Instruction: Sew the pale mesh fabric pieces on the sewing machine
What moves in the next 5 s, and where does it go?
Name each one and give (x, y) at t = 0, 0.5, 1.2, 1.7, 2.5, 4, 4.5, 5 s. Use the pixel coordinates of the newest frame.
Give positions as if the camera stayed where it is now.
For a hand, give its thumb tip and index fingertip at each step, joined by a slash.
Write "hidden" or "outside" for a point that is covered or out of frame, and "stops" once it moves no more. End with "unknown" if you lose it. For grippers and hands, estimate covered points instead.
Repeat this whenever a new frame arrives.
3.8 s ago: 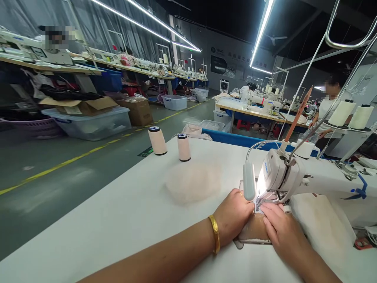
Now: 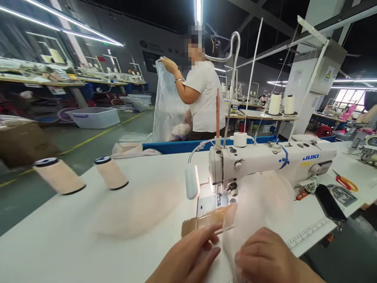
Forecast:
pale mesh fabric piece: (250, 232) (239, 246) (213, 249) (205, 261) (213, 247) (218, 241) (220, 237) (222, 235)
right hand: (244, 271)/(232, 263) (240, 219)/(231, 208) (284, 188)/(276, 183) (208, 253)/(213, 237) (212, 222)/(219, 227) (225, 214)/(223, 217) (228, 212)/(219, 217) (229, 209)/(221, 210)

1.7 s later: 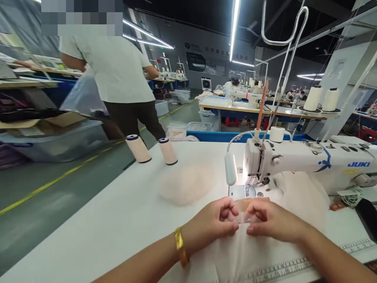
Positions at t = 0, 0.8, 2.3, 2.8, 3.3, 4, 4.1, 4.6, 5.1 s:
pale mesh fabric piece: (239, 240) (245, 229) (246, 225) (248, 222) (250, 221) (249, 208) (250, 204) (250, 200) (248, 214)
left hand: (241, 228)/(236, 217) (247, 210)/(239, 219) (243, 208)/(243, 219) (243, 210)/(243, 215) (244, 213)/(246, 208) (239, 208)/(241, 210) (240, 207)/(243, 206) (247, 202)/(243, 213) (239, 216)/(248, 223)
right hand: (242, 233)/(244, 220) (244, 207)/(249, 213) (252, 202)/(251, 205) (255, 201)/(246, 203) (256, 198)/(248, 198) (256, 203)/(255, 211) (257, 197)/(254, 206) (256, 194)/(256, 207) (251, 216)/(259, 223)

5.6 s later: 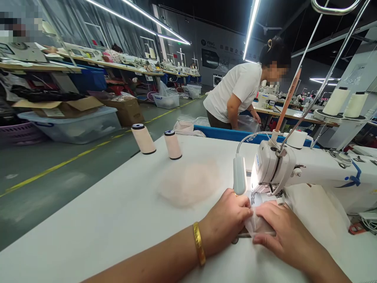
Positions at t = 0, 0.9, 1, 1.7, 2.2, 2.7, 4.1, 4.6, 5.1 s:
pale mesh fabric piece: (253, 222) (253, 221) (253, 220) (254, 212) (254, 208) (253, 205) (255, 228) (254, 217) (254, 215)
left hand: (244, 214)/(249, 222) (244, 223)/(249, 235) (244, 224)/(247, 238) (243, 217)/(244, 226) (243, 212)/(247, 220) (241, 201)/(242, 213) (248, 226)/(245, 233) (244, 214)/(246, 220) (246, 226)/(245, 237)
right hand: (253, 237)/(259, 230) (255, 242)/(261, 238) (253, 245)/(261, 240) (257, 228)/(257, 231) (257, 222)/(254, 222) (258, 216)/(255, 215) (265, 226)/(260, 234) (266, 220)/(256, 226) (265, 224)/(259, 234)

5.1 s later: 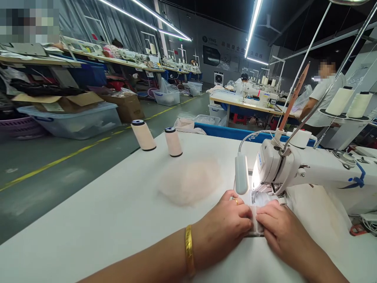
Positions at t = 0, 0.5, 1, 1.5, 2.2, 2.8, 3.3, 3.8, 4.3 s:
pale mesh fabric piece: (254, 215) (254, 211) (254, 202) (251, 198) (248, 192) (238, 225) (250, 225) (254, 227) (255, 227)
left hand: (246, 225)/(246, 236) (240, 224)/(244, 230) (243, 207)/(247, 215) (240, 204)/(242, 205) (234, 211)/(240, 209) (226, 215)/(229, 210) (237, 211)/(240, 218) (245, 209)/(257, 210) (244, 209)/(258, 207)
right hand: (266, 224)/(260, 233) (267, 222)/(259, 230) (270, 215)/(254, 208) (268, 212)/(254, 199) (268, 211)/(253, 204) (254, 238)/(242, 236) (255, 220)/(254, 214) (259, 215)/(260, 226) (259, 214)/(259, 226)

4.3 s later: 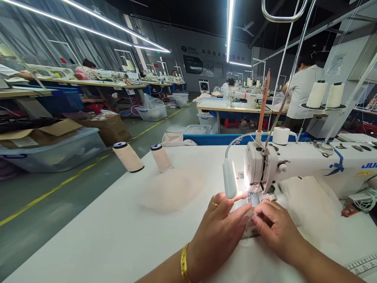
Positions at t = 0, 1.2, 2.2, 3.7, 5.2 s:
pale mesh fabric piece: (250, 228) (250, 229) (256, 242) (256, 227) (252, 216)
left hand: (238, 212)/(251, 208) (239, 215)/(246, 218) (245, 226)/(245, 238) (251, 222)/(251, 216) (243, 218)/(249, 225)
right hand: (254, 214)/(256, 225) (254, 220)/(249, 216) (254, 215)/(259, 218) (260, 209)/(252, 211) (258, 230)/(252, 229)

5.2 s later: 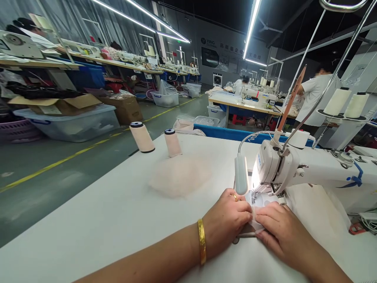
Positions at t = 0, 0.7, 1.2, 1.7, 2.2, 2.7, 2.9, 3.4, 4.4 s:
pale mesh fabric piece: (254, 216) (254, 213) (254, 210) (253, 206) (249, 205) (248, 212) (251, 212) (254, 215) (253, 202)
left hand: (246, 216)/(251, 224) (246, 213)/(250, 221) (245, 209)/(248, 217) (245, 204)/(247, 211) (243, 216)/(235, 218) (242, 218)/(235, 231) (244, 222)/(242, 234) (247, 225)/(250, 235) (244, 214)/(248, 219)
right hand: (260, 231)/(253, 229) (259, 226)/(256, 228) (259, 223)/(253, 223) (261, 216)/(254, 215) (263, 221)/(251, 214) (264, 225)/(254, 229) (265, 224)/(253, 228) (266, 221)/(256, 227) (264, 213)/(252, 210)

